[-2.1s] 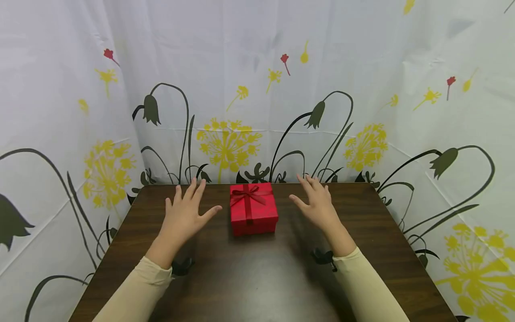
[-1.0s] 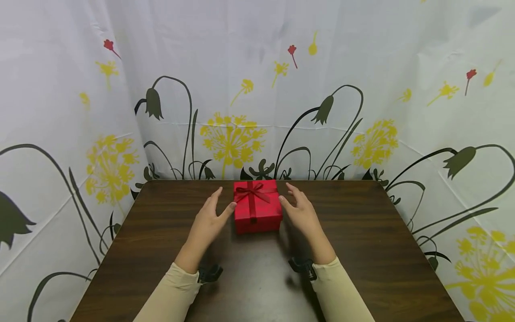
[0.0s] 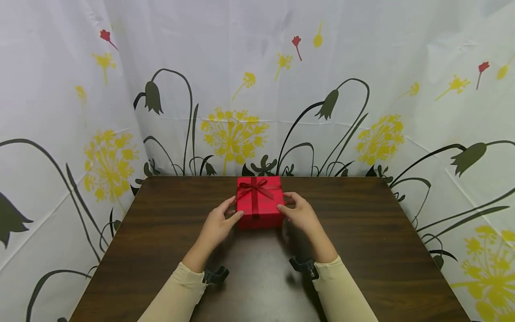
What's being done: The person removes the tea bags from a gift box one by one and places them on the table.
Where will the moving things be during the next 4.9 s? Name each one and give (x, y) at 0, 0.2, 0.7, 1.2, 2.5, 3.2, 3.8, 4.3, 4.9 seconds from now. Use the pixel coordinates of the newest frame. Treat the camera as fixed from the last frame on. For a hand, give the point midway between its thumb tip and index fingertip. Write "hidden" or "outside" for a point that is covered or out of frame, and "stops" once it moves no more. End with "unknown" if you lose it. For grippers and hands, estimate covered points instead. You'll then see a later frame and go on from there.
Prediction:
red gift box lid with bow: (260, 197) (260, 197) (261, 196) (260, 194) (237, 184) (206, 191) (202, 200) (203, 209) (204, 208)
left hand: (231, 203) (231, 205) (232, 205) (231, 204) (206, 198) (173, 203) (169, 210) (183, 216) (187, 214)
right hand: (270, 199) (270, 199) (271, 200) (270, 198) (251, 199) (222, 213) (211, 230) (209, 238) (209, 239)

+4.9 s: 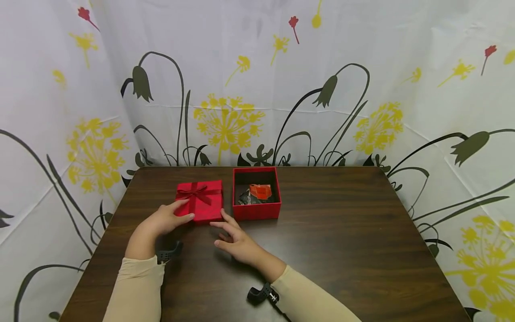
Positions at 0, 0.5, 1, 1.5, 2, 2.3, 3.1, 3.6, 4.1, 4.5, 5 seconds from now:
left hand: (181, 207) (182, 205) (181, 206) (184, 198) (214, 178) (236, 179) (239, 187) stops
right hand: (203, 232) (203, 233) (210, 219) (243, 183) (251, 177) (250, 178) (246, 174) (245, 181) (245, 185) (246, 189) (246, 193)

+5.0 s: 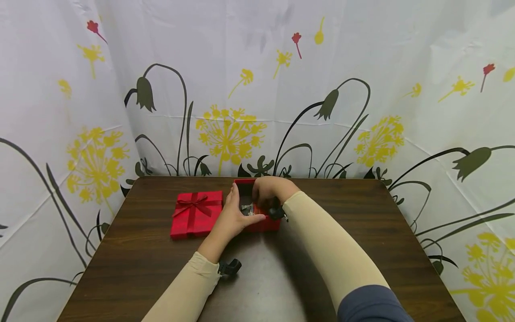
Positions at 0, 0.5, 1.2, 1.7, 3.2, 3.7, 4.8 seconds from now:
orange and black tea bag: (258, 208) (257, 207) (253, 191) (260, 183) (307, 202) (301, 207) (298, 200)
right hand: (247, 204) (248, 198) (247, 179) (259, 170) (301, 191) (289, 200) (284, 200)

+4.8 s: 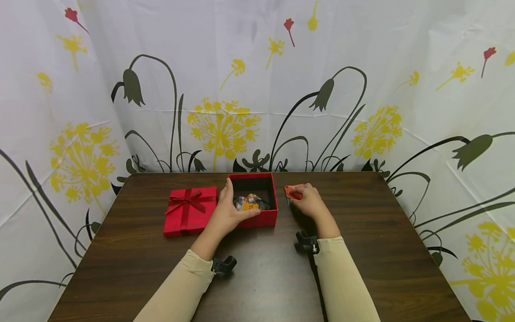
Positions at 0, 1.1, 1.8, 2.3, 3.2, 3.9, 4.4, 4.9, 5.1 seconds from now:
right hand: (280, 195) (282, 192) (284, 182) (273, 182) (243, 178) (237, 188) (237, 196) (238, 199) (241, 202)

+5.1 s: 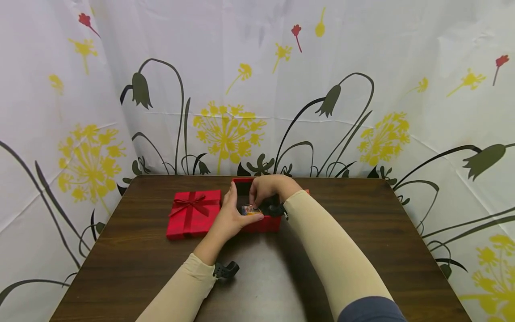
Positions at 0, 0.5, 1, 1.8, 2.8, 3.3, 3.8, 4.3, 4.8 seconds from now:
pinkish-red and black tea bag: hidden hidden (253, 196) (252, 192) (254, 193) (270, 189) (286, 193) (325, 178) (343, 180)
right hand: (244, 206) (244, 200) (241, 197) (243, 180) (249, 186) (262, 184) (274, 185) (315, 175) (333, 172)

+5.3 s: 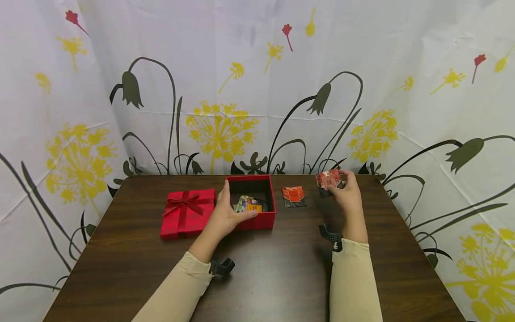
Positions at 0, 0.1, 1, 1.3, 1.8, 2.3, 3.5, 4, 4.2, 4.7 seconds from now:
pinkish-red and black tea bag: (329, 182) (328, 183) (318, 194) stops
right hand: (322, 178) (321, 179) (308, 195) (308, 195) (308, 194) (309, 194) (335, 186) (307, 174) (291, 172) (245, 186)

